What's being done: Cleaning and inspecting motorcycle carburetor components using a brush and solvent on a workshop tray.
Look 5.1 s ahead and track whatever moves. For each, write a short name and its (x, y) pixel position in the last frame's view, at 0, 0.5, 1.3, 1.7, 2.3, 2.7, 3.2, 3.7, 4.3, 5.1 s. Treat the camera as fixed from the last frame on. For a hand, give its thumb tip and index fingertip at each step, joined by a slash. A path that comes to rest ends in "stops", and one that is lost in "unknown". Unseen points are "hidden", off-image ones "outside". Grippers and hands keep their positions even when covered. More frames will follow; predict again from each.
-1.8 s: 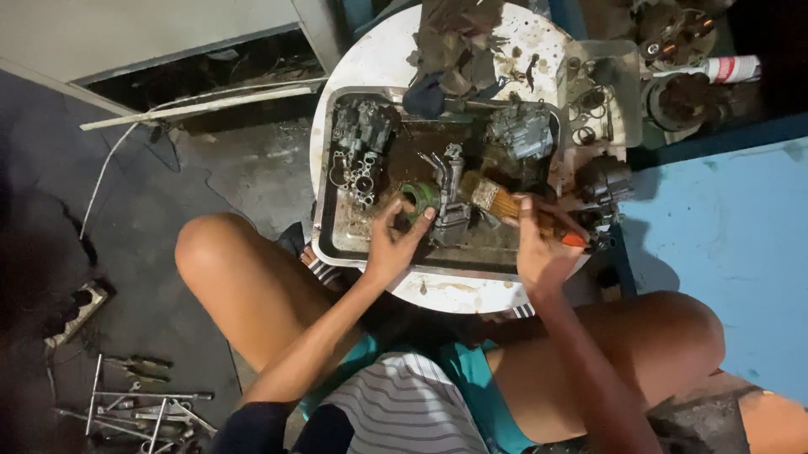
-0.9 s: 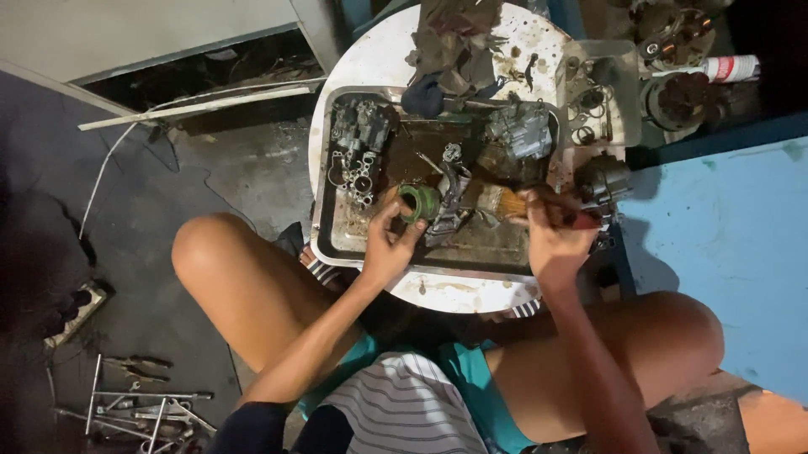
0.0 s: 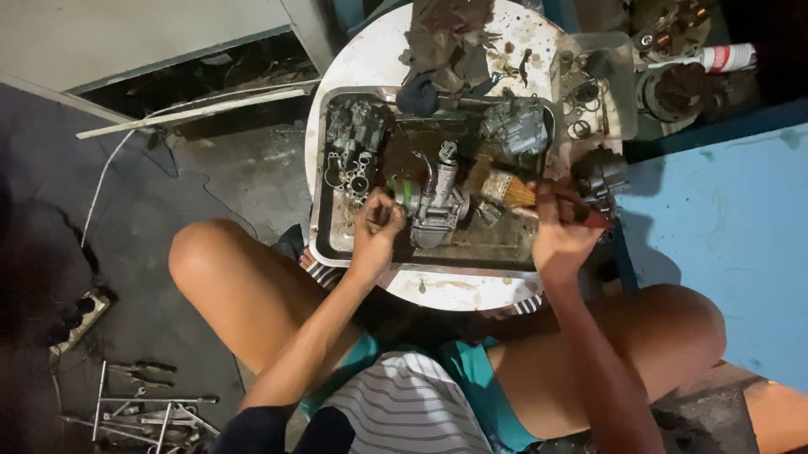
paintbrush with yellow and red handle: (525, 194) (520, 193) (516, 208) (511, 215) (513, 208) (519, 210) (499, 201) (482, 185) (481, 193) (468, 199)
left hand: (399, 204)/(391, 211) (397, 200)/(384, 212) (385, 202)/(378, 206) (386, 205)/(385, 209) (387, 203)/(382, 202) (390, 198)/(384, 209) (383, 192)/(379, 205) (388, 200)/(391, 197) (405, 203)/(405, 193) (439, 237)/(409, 184)
right hand: (574, 190)/(583, 187) (537, 184)/(541, 191) (533, 207)/(540, 218) (527, 208)/(530, 218) (524, 201)/(549, 205) (521, 192)/(521, 200) (490, 217)/(491, 200) (484, 241)/(465, 178) (445, 244)/(452, 200) (438, 250)/(441, 214)

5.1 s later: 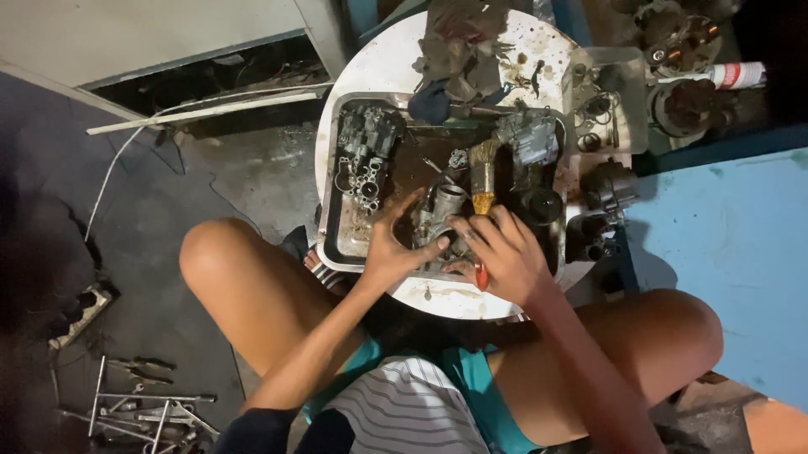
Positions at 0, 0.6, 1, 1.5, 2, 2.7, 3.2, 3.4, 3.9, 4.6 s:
paintbrush with yellow and red handle: (482, 208) (504, 202) (498, 215) (483, 215) (504, 214) (507, 215) (507, 219) (523, 208) stops
left hand: (450, 244)/(422, 190) (443, 244)/(412, 193) (438, 233)/(400, 188) (442, 232)/(401, 186) (441, 231)/(402, 187) (437, 231)/(401, 186) (437, 232)/(414, 192) (424, 221)/(407, 187) (420, 219)/(424, 193) (405, 210)/(423, 208)
right hand: (450, 257)/(454, 222) (543, 212)/(531, 226) (511, 231)/(510, 222) (485, 223)/(494, 213) (512, 221)/(527, 217) (509, 222)/(543, 216) (506, 227)/(522, 219) (511, 216)/(526, 213) (509, 213)/(537, 218) (508, 214)/(542, 215)

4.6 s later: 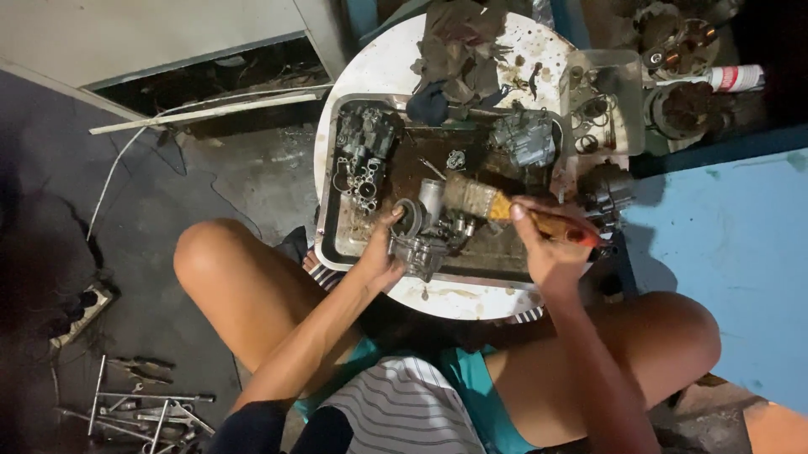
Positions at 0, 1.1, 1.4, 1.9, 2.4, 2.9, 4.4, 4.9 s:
silver carburetor with green intake ring: (425, 230) (421, 220) (418, 208) (400, 194) (402, 195) (402, 195) (406, 206) (398, 204)
paintbrush with yellow and red handle: (515, 211) (500, 218) (503, 215) (494, 230) (484, 225) (504, 203) (505, 215) (512, 206)
left hand: (402, 210)/(421, 208) (408, 199)/(405, 195) (412, 206)/(396, 186) (402, 189)/(380, 184) (409, 188)/(373, 191) (394, 188)/(372, 187) (382, 215)/(367, 183) (382, 201)/(368, 170)
right hand: (504, 213)/(537, 214) (496, 206)/(525, 193) (505, 210)/(524, 206) (489, 224)/(495, 224) (481, 225)/(485, 224) (511, 201)/(518, 206) (511, 215)/(523, 208) (512, 212)/(524, 206)

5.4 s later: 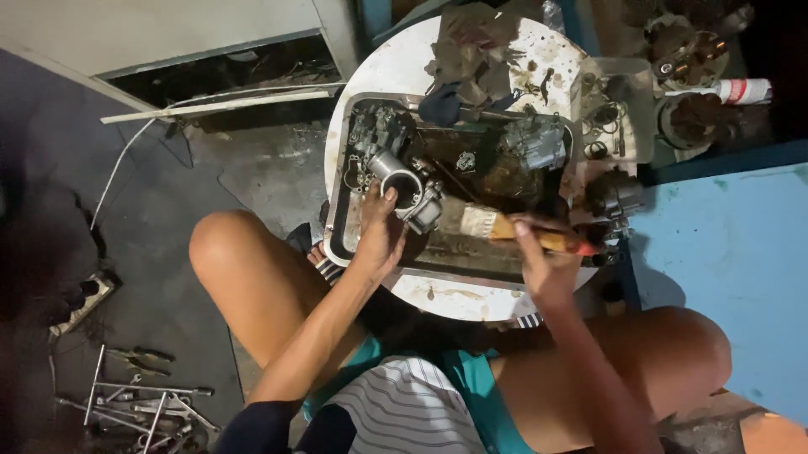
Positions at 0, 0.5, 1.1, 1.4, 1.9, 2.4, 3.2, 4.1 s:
silver carburetor with green intake ring: (405, 192) (407, 188) (409, 195) (411, 196) (413, 192) (421, 197) (429, 203) (427, 205)
paintbrush with yellow and red handle: (513, 230) (512, 220) (511, 230) (509, 234) (515, 221) (533, 219) (517, 222) (520, 218)
left hand: (393, 184)/(376, 174) (394, 180)/(404, 175) (389, 186)/(412, 186) (392, 189)/(409, 186) (398, 188)/(413, 184) (410, 193)/(416, 189) (428, 209)/(416, 198) (427, 211)/(400, 201)
right hand: (508, 226)/(526, 226) (513, 219)/(533, 230) (505, 229)/(521, 230) (509, 232)/(520, 236) (520, 215)/(549, 219) (537, 226)/(543, 221) (512, 217)/(525, 222) (520, 217)/(533, 220)

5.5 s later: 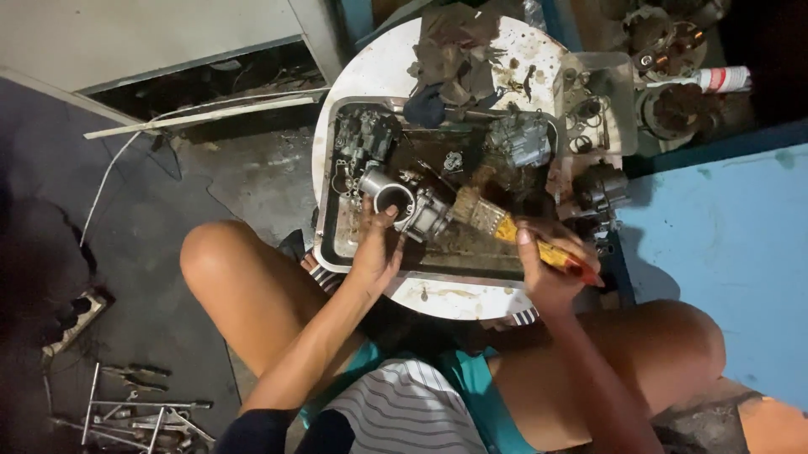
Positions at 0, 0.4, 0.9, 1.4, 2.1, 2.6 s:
silver carburetor with green intake ring: (405, 207) (404, 203) (408, 206) (425, 216) (429, 234) (434, 237)
paintbrush with yellow and red handle: (516, 232) (512, 230) (518, 214) (494, 220) (487, 196) (495, 201)
left hand: (398, 210)/(374, 188) (400, 207)/(378, 188) (401, 209)/(384, 191) (405, 202)/(405, 180) (399, 204)/(422, 200) (403, 200)/(427, 200)
right hand: (523, 237)/(536, 240) (517, 232)/(541, 245) (516, 213)/(534, 223) (473, 220)/(469, 198) (462, 241)/(457, 208) (470, 236)/(469, 213)

